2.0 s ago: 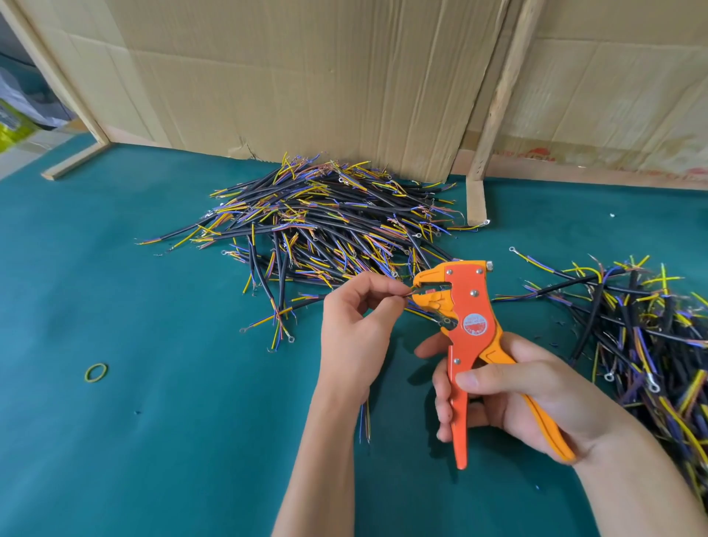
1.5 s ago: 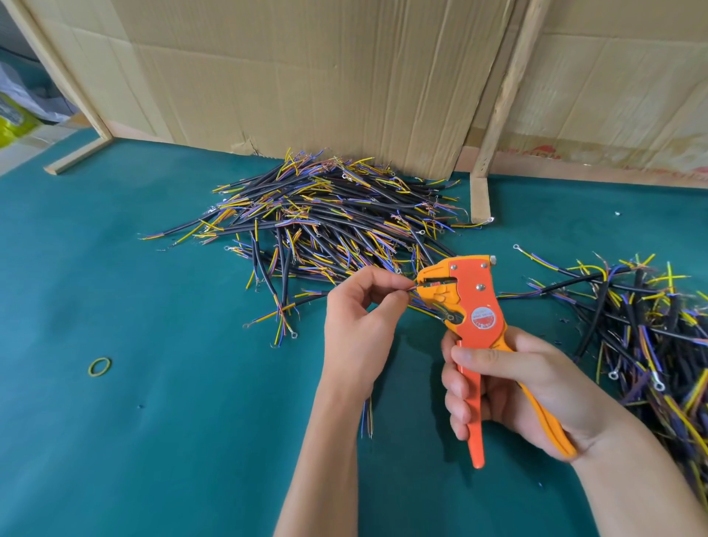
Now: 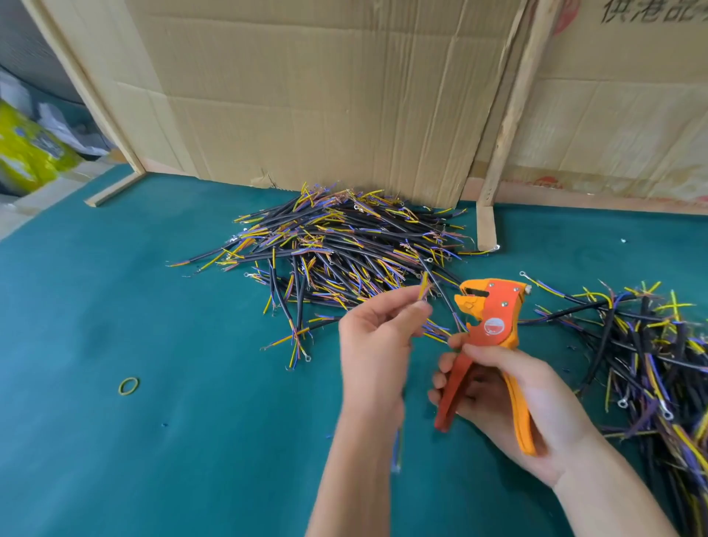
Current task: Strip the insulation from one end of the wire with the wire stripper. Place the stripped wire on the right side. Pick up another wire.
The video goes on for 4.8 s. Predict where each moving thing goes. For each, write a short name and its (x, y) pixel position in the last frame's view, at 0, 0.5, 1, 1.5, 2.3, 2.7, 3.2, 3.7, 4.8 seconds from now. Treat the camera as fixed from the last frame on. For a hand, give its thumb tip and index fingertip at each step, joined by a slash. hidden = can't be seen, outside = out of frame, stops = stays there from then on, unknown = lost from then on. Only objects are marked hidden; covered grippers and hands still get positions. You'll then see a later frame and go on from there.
orange wire stripper: (493, 329) (498, 331) (632, 337) (577, 317) (560, 314) (541, 316) (489, 330) (479, 331) (492, 331)
black wire with colored leads: hidden hidden hidden (245, 251) (435, 349) (423, 320) (411, 336) (406, 343) (402, 344)
curved black wire with colored leads: hidden hidden hidden hidden (361, 335) (333, 366) stops
black wire with colored leads: hidden hidden hidden (230, 222) (237, 249) stops
left hand: (426, 310)/(430, 297) (466, 233)/(458, 242) (289, 309)/(268, 321) (245, 253)/(256, 267) (391, 377)/(419, 363) (361, 292)/(359, 293) (382, 286)/(364, 266) (380, 280)/(408, 271) (386, 281)/(387, 262)
right hand: (463, 360)/(442, 344) (425, 324)/(407, 319) (581, 298)/(600, 298) (514, 331)/(535, 293) (535, 339)/(504, 290) (519, 345)/(482, 294) (489, 391)/(427, 334) (470, 391)/(423, 342) (474, 373)/(438, 334)

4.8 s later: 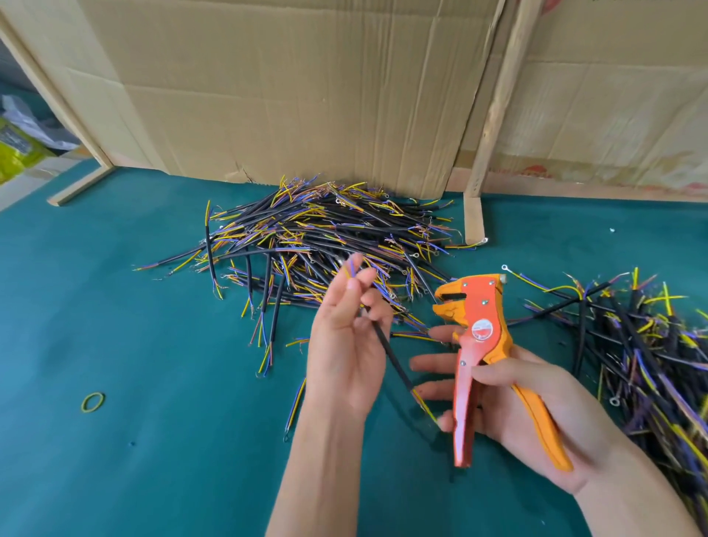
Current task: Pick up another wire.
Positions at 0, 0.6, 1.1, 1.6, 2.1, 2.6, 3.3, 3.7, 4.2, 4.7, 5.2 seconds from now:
orange wire stripper: (481, 332) (497, 323) (510, 319) (516, 326) (508, 324) (507, 322) (548, 317) (535, 319) (547, 315) (549, 319) (557, 328)
black wire with colored leads: (387, 348) (371, 327) (382, 335) (382, 329) (373, 330) (387, 319) (424, 322) (422, 327) (415, 323) (426, 335) (432, 339)
left hand: (368, 281)/(369, 261) (334, 294)/(319, 277) (344, 294)/(322, 274) (354, 288)/(311, 272) (328, 296)/(323, 292) (362, 286)/(331, 264) (443, 321)/(452, 318) (445, 327)/(463, 318) (432, 320)/(446, 317) (459, 329)/(467, 333) (468, 339)/(473, 340)
right hand: (462, 379)/(425, 336) (478, 363)/(446, 323) (485, 352)/(454, 314) (496, 348)/(457, 314) (484, 354)/(443, 319) (486, 347)/(448, 314) (522, 335)/(496, 296) (512, 347)/(481, 300) (524, 340)/(490, 295) (531, 329)/(491, 307) (534, 338)/(512, 331)

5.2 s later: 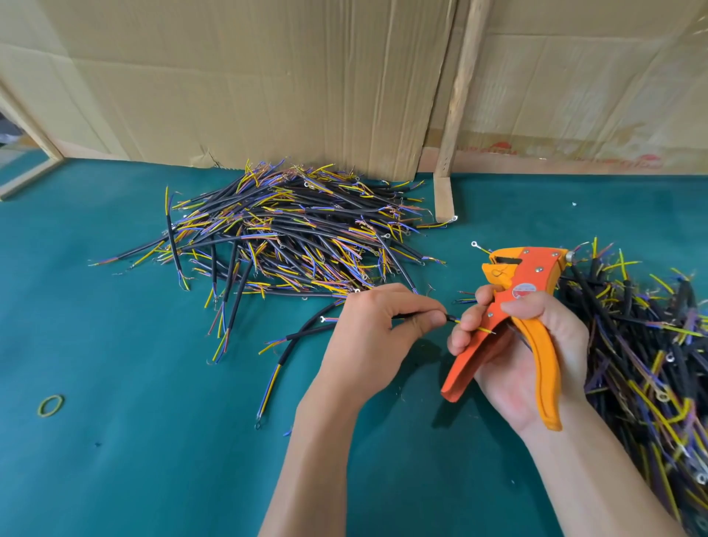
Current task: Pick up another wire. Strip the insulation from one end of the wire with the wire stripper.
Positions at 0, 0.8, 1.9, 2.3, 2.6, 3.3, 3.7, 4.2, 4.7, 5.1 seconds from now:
orange wire stripper: (521, 296) (523, 292) (507, 307) (510, 309) (503, 299) (454, 316) (442, 317) (451, 318) (457, 318) (463, 317)
black wire with colored leads: (404, 316) (379, 304) (384, 303) (381, 302) (368, 289) (344, 283) (356, 282) (355, 289) (358, 293) (360, 295)
left hand: (438, 314)/(443, 314) (410, 304)/(418, 301) (417, 305)/(424, 297) (415, 301)/(422, 295) (398, 286)/(405, 274) (363, 273)/(384, 251) (369, 281)/(390, 267) (371, 286)/(392, 271) (378, 289)/(388, 273) (381, 291)/(388, 277)
right hand: (500, 307)/(479, 302) (503, 309)/(476, 294) (450, 312)/(456, 298) (452, 311)/(467, 300) (471, 305)/(459, 290) (432, 348)/(409, 310) (420, 344)/(395, 309) (418, 337)/(399, 310) (420, 322)/(398, 319) (415, 316)/(421, 321)

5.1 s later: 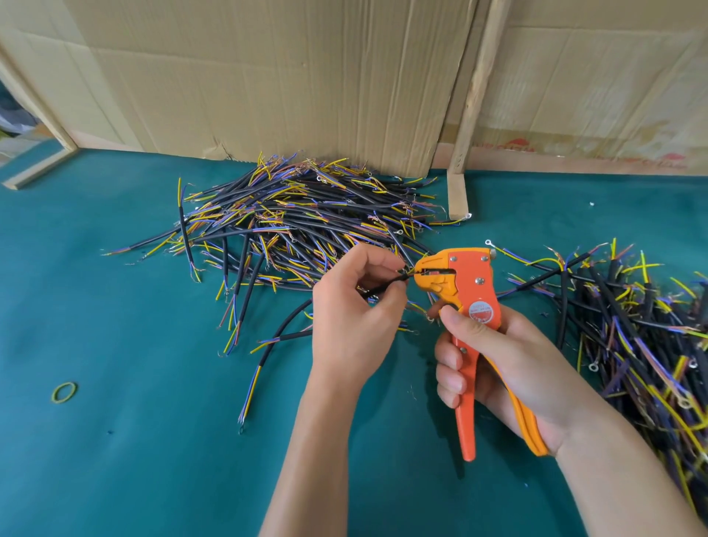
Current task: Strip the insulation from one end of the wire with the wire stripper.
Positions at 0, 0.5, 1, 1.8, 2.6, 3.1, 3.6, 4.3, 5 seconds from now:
orange wire stripper: (479, 316) (478, 309) (480, 293) (467, 304) (455, 307) (455, 307) (463, 306) (470, 310) (476, 306)
left hand: (394, 287)/(402, 273) (395, 281)/(395, 270) (388, 275)/(400, 259) (390, 278)/(404, 261) (389, 269)/(404, 229) (390, 271)/(392, 250) (393, 277)/(378, 286) (387, 292)/(393, 291) (390, 285)/(391, 291)
right hand: (430, 313)/(435, 319) (438, 329)/(431, 313) (451, 330)/(425, 292) (431, 356)/(423, 338) (419, 350)/(417, 343) (421, 350)/(415, 341) (433, 350)/(420, 338) (449, 371)/(432, 346) (444, 361)/(437, 343)

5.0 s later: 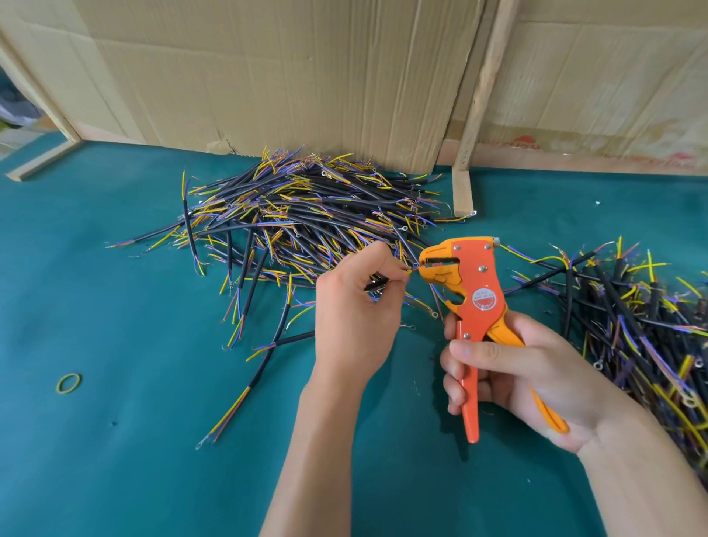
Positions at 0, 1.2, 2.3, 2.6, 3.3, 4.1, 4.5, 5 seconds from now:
orange wire stripper: (482, 302) (480, 297) (472, 313) (471, 314) (473, 314) (468, 318) (468, 319) (473, 311)
black wire with colored leads: (375, 285) (368, 282) (362, 287) stops
left hand: (395, 281)/(396, 287) (394, 272)/(395, 279) (397, 287)/(387, 288) (396, 286)/(385, 288) (397, 288)/(387, 290) (397, 295)/(387, 295) stops
right hand: (450, 357)/(442, 339) (446, 360)/(433, 329) (449, 370)/(437, 348) (450, 373)/(440, 353) (452, 375)/(443, 356) (446, 377)/(442, 360) (447, 379)/(444, 365) (443, 356)/(459, 361)

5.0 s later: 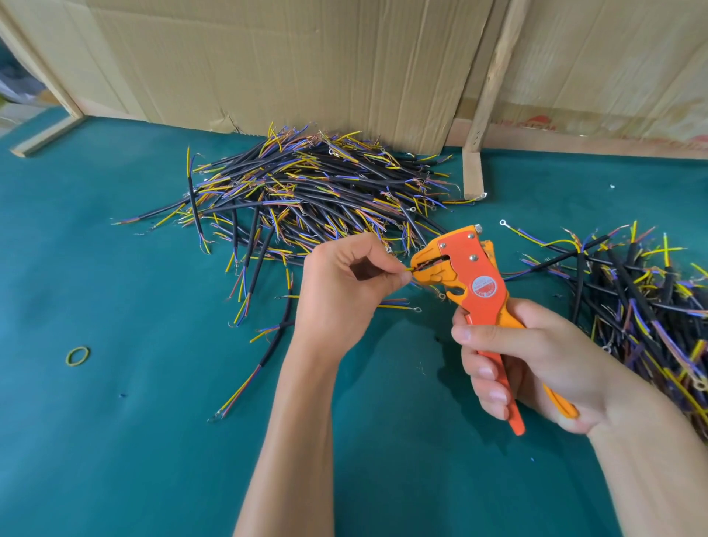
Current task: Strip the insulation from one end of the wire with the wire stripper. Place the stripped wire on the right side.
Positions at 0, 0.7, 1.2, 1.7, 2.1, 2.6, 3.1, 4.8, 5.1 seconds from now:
orange wire stripper: (483, 291) (482, 286) (482, 286) (482, 293) (481, 297) (488, 296) (487, 295) (513, 275) (520, 275)
left hand: (408, 279)/(397, 279) (410, 249)/(401, 264) (392, 250)/(382, 274) (396, 262)/(391, 272) (401, 264)/(395, 272) (404, 263)/(399, 271) (405, 266)/(400, 275) (488, 245)/(493, 240) (286, 308)/(266, 320)
right hand: (451, 335)/(467, 341) (444, 331)/(463, 334) (449, 330)/(454, 332) (459, 347)/(448, 332) (461, 351)/(452, 339) (463, 345)/(460, 338) (461, 346)/(468, 343) (485, 299)/(453, 301) (523, 267)/(491, 264)

